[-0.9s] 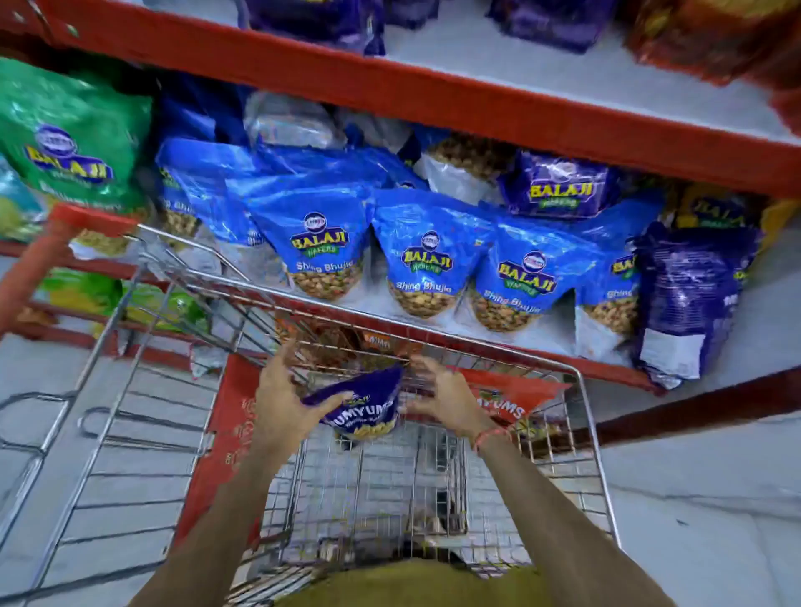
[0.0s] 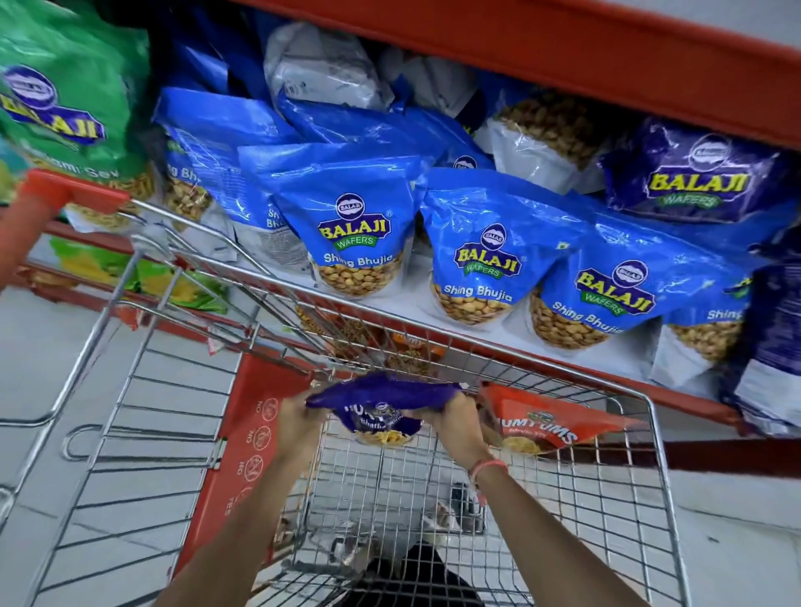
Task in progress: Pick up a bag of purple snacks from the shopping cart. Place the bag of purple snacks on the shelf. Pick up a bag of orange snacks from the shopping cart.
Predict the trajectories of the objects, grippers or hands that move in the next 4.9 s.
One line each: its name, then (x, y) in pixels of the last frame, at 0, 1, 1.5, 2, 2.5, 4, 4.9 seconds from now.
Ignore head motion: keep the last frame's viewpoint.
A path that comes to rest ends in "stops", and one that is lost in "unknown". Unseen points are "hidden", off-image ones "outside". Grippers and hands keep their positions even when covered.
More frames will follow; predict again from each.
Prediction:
purple Numyums snack bag: (382, 408) outside outside outside outside stops
orange Numyums snack bag: (544, 423) hidden hidden hidden hidden (532, 424) (553, 383)

